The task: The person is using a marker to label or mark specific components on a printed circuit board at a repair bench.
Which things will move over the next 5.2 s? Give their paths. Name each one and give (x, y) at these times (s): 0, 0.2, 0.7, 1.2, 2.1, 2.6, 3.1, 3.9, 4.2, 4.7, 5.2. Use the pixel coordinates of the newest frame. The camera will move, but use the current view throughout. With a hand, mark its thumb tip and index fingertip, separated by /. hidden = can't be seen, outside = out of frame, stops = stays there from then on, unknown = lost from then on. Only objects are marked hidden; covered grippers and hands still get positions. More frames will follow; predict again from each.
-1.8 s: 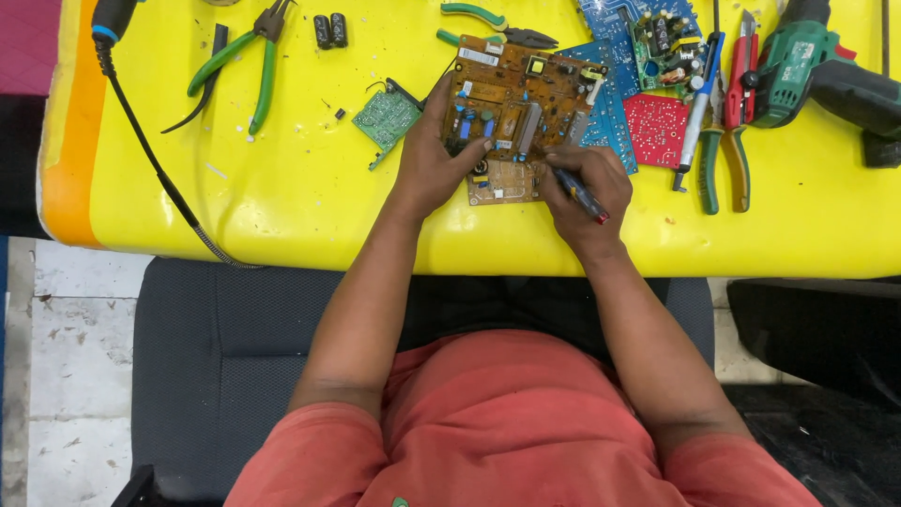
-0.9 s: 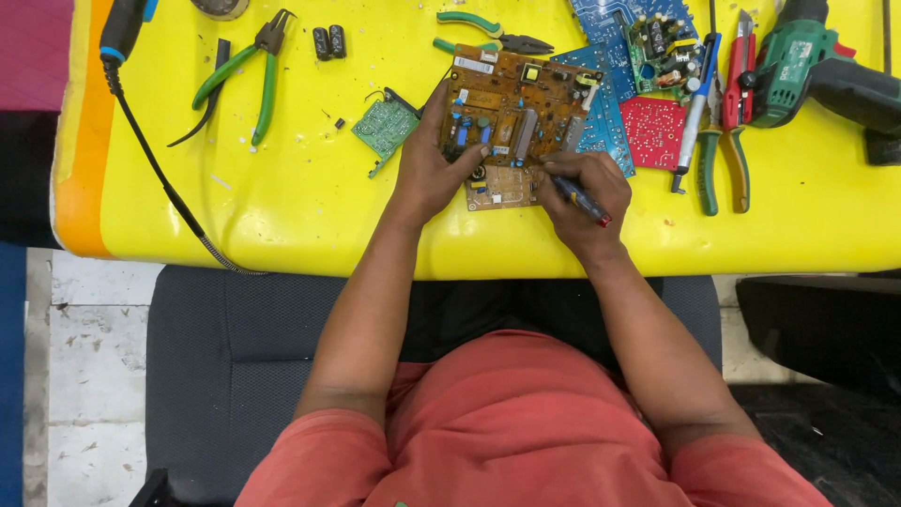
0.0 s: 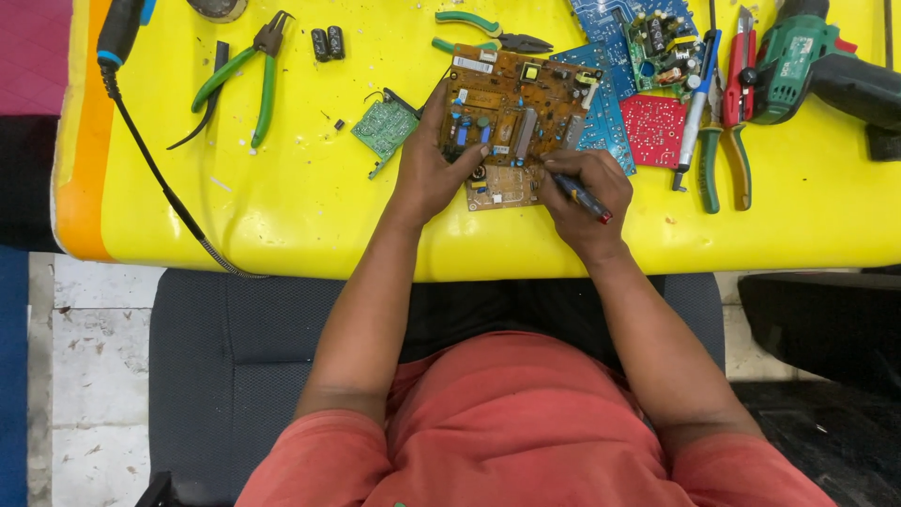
right hand: (544, 169)/(553, 171) (543, 168)/(548, 168) (544, 176)/(545, 175) (538, 176)/(537, 177) (539, 178)/(545, 176) (537, 182)/(537, 183) (541, 175)/(545, 170) stops

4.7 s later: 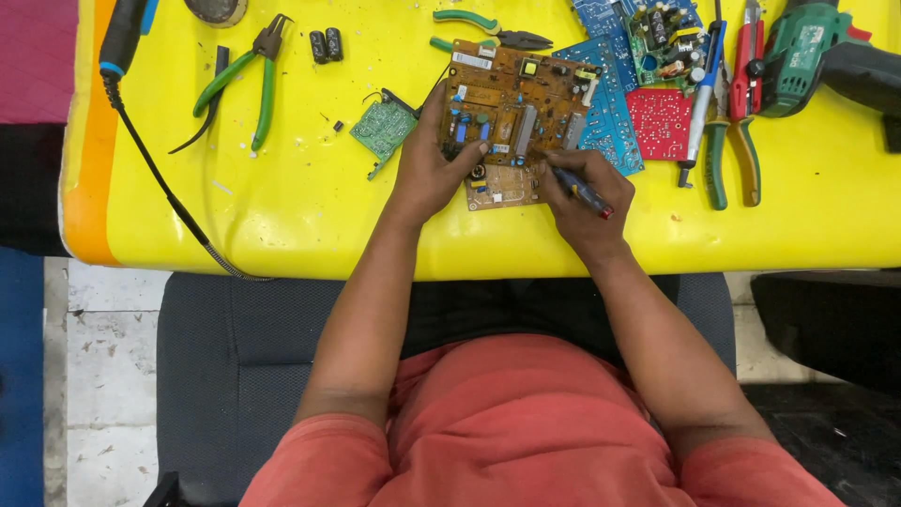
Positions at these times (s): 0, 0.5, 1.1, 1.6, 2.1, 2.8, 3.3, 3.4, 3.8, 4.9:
dark pen-like tool with red end: (581, 192) (577, 193) (579, 192) (581, 193) (584, 194) (576, 198) (581, 197) (574, 198) (572, 201) (572, 207)
left hand: (485, 142)/(441, 81) (484, 140)/(441, 79) (485, 141)/(442, 80) (484, 143)/(442, 81) (483, 142)/(442, 81) (481, 138)/(466, 75) stops
right hand: (544, 165)/(553, 163) (541, 172)/(548, 165) (545, 168)/(553, 163) (542, 168)/(552, 164) (542, 171)/(554, 170) (536, 178)/(547, 177) (539, 175)/(551, 176) (538, 177)/(548, 176) (535, 177)/(542, 176) (541, 183)/(547, 182)

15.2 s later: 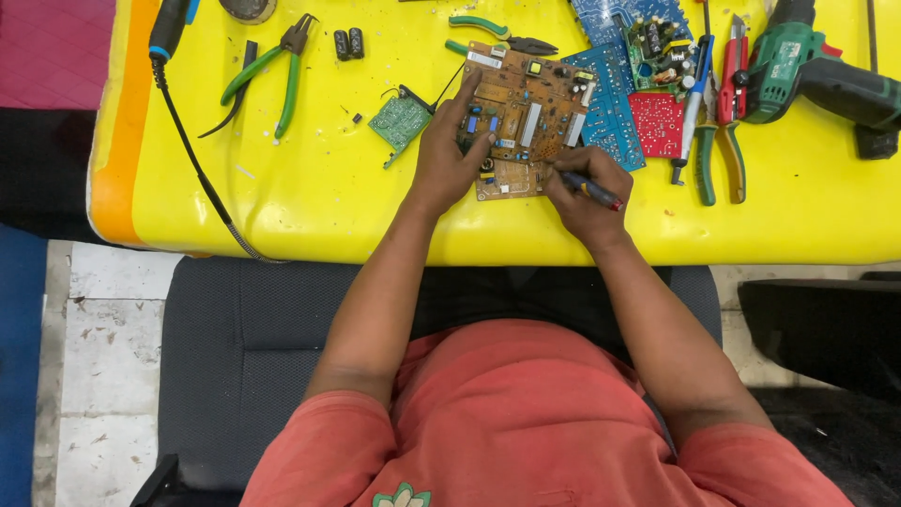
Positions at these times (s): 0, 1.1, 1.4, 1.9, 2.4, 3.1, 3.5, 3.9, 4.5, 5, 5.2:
dark pen-like tool with red end: (590, 189) (586, 178) (584, 180) (583, 179) (588, 173) (586, 174) (606, 179) (583, 180) (592, 188) stops
left hand: (489, 133)/(476, 74) (489, 132)/(477, 71) (489, 132)/(477, 71) (489, 133)/(478, 72) (490, 133)/(477, 71) (493, 132)/(461, 61) (489, 136)/(461, 84) (484, 139)/(456, 89) (519, 151)/(480, 87) (519, 154)/(500, 104) (518, 154)/(498, 102)
right hand: (551, 169)/(560, 171) (549, 160)/(557, 153) (547, 161)/(556, 156) (546, 159)/(555, 154) (548, 154)/(558, 151) (547, 155)/(550, 144) (560, 163)/(567, 156) (545, 171)/(548, 163) (554, 165)/(561, 158) (543, 168)/(551, 163) (545, 172)/(552, 170)

